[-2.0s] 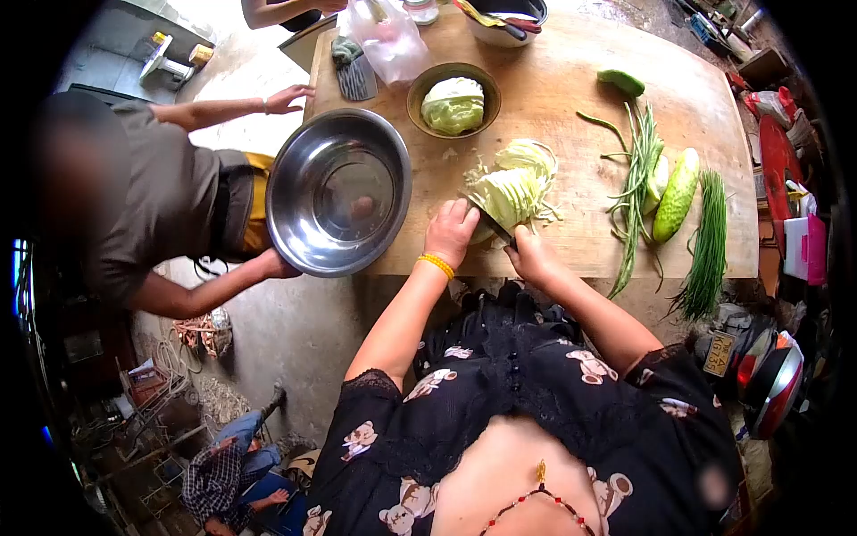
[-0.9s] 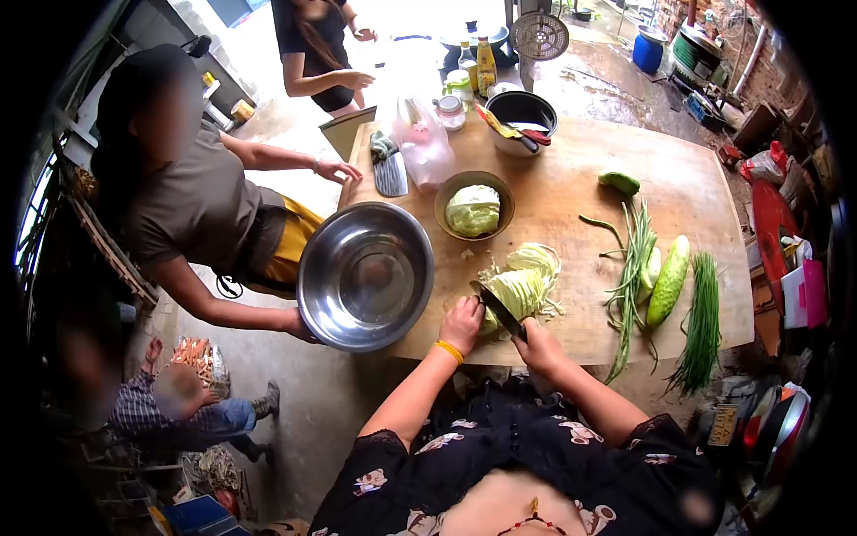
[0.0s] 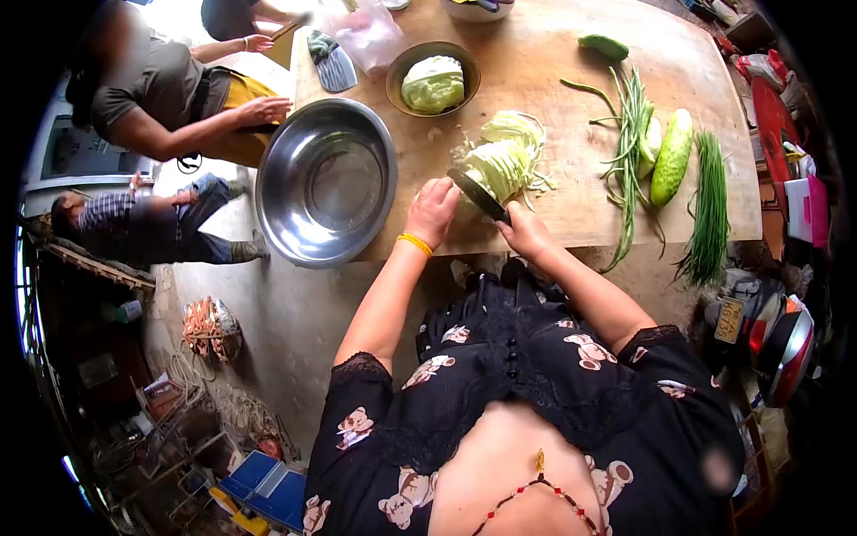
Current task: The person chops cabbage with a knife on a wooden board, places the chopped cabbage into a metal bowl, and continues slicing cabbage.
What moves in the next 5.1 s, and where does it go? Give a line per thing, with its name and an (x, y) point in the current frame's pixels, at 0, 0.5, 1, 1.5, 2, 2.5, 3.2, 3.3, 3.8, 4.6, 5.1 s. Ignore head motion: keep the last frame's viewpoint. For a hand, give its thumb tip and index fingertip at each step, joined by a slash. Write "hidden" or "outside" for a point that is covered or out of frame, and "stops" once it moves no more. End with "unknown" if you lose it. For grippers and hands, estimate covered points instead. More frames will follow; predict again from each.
black cleaver knife: (479, 196) (474, 194) (478, 209) (468, 194) (467, 204) (483, 174) (485, 176) (484, 176) (483, 176) (478, 176) (477, 172)
sliced cabbage: (501, 161) (500, 161) (502, 163) (500, 161) (500, 161) (516, 142) stops
cabbage core chunk: hidden hidden hidden hidden hidden (460, 210) (473, 188) (474, 189) (476, 194) (480, 203) (482, 200)
left hand: (450, 215)/(459, 191) (454, 213)/(453, 189) (450, 214)/(456, 196) (450, 212)/(450, 192) (445, 213)/(452, 196) (452, 211)/(454, 194) (468, 221)/(472, 202) (468, 214)/(470, 201) (479, 198)/(476, 202) (473, 194)/(471, 194) (471, 194)/(469, 193)
right hand: (498, 223)/(510, 214) (497, 221)/(510, 212) (495, 231)/(506, 221) (492, 222)/(504, 212) (483, 231)/(491, 218) (504, 202)/(517, 194) (503, 206)/(517, 199) (502, 204)/(515, 196) (502, 206)/(516, 198) (498, 202)/(512, 192) (498, 197)/(510, 187)

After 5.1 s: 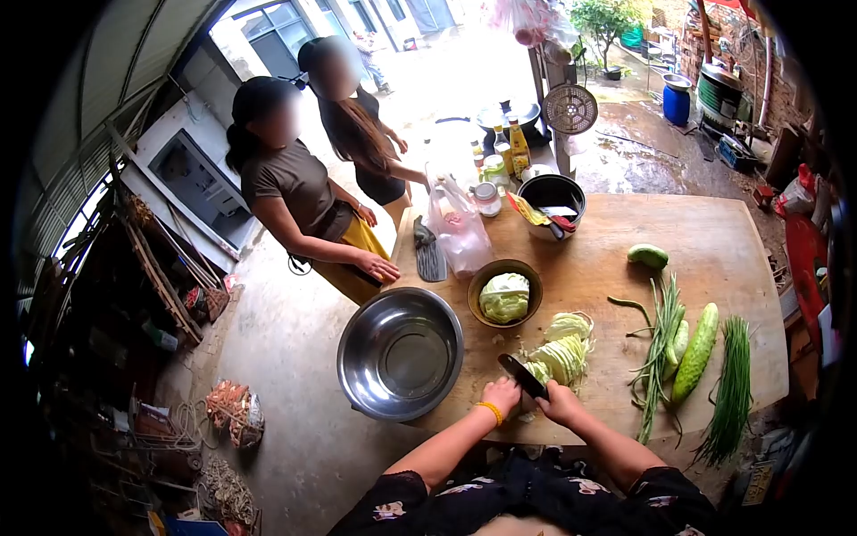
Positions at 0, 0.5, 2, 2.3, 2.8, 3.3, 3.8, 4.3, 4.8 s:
black cleaver knife: (524, 377) (522, 385) (516, 388) (515, 385) (516, 390) (513, 393) stops
left hand: (515, 394)/(514, 392) (511, 397)/(512, 394) (505, 397)/(509, 393) (504, 396)/(506, 392) (501, 398)/(506, 392) (498, 401)/(504, 393) stops
right hand: (536, 399)/(548, 392) (534, 409)/(546, 402) (526, 412)/(539, 404) (528, 409)/(541, 400) (529, 412)/(539, 405) (527, 416)/(538, 410) stops

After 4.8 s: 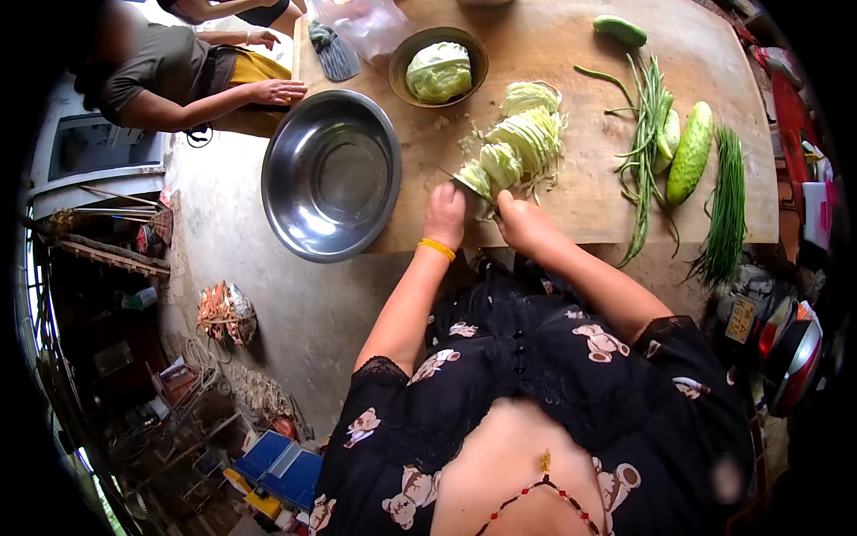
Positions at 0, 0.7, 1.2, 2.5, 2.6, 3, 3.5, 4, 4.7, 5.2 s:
black cleaver knife: (473, 190) (474, 193) (483, 182) (458, 180) (463, 186) (462, 185) (473, 181) (458, 189) (471, 190) (459, 200)
cabbage core chunk: (474, 204) (471, 205) (456, 196) (460, 190) (459, 191) (456, 195) (453, 200) (455, 201) (454, 210) (457, 213)
left hand: (456, 206)/(460, 195) (456, 207)/(462, 190) (454, 209)/(448, 193) (450, 208)/(454, 198) (449, 214)/(453, 206) (450, 211)/(452, 206) (454, 213)/(444, 189) (450, 213)/(447, 199) (457, 226)/(442, 206) (453, 222)/(446, 202)
right hand: (499, 220)/(511, 208) (495, 220)/(506, 209) (507, 208)/(518, 197) (495, 208)/(501, 195) (493, 214)/(500, 199) (495, 208)/(499, 195) (496, 206)/(506, 196) (489, 214)/(497, 200) (497, 216)/(508, 205) (495, 223)/(498, 213)

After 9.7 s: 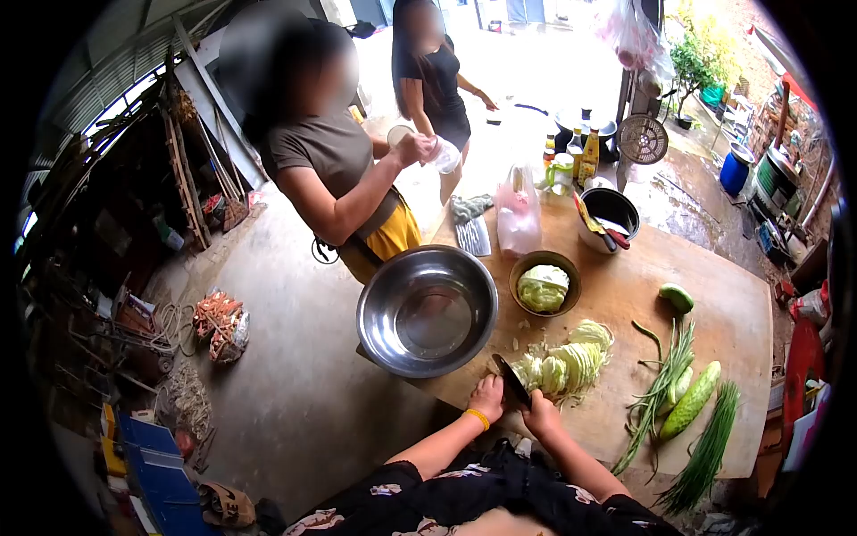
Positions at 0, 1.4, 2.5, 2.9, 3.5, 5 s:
left hand: (498, 399)/(499, 383) (496, 400)/(500, 383) (511, 391)/(488, 373) (494, 391)/(482, 380) (486, 391)/(486, 376) (493, 404)/(494, 397)

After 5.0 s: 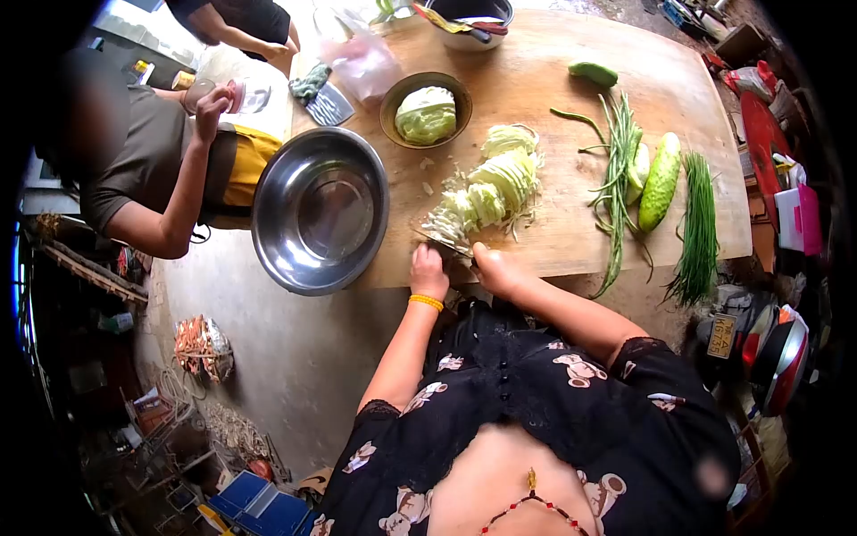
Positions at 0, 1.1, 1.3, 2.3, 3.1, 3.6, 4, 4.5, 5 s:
black cleaver knife: (446, 244) (508, 200) (536, 193) (566, 195) (559, 190) stops
cabbage core chunk: (443, 252) (421, 228) (453, 204) (565, 130) stops
left hand: (439, 264)/(436, 256) (422, 239)/(420, 222) (455, 212)/(449, 199) (533, 157)/(523, 140) (521, 150)/(519, 122) (444, 222)/(409, 219) (498, 202)/(437, 198) (504, 193)/(456, 178) (499, 185)/(469, 153)
right hand: (481, 268)/(485, 257) (515, 237)/(521, 234) (543, 229)/(547, 231) (570, 217)/(572, 226) (557, 213)/(561, 218) (566, 186)/(585, 175) (485, 164)/(495, 138) (485, 166)/(492, 146) (495, 152)/(496, 142)

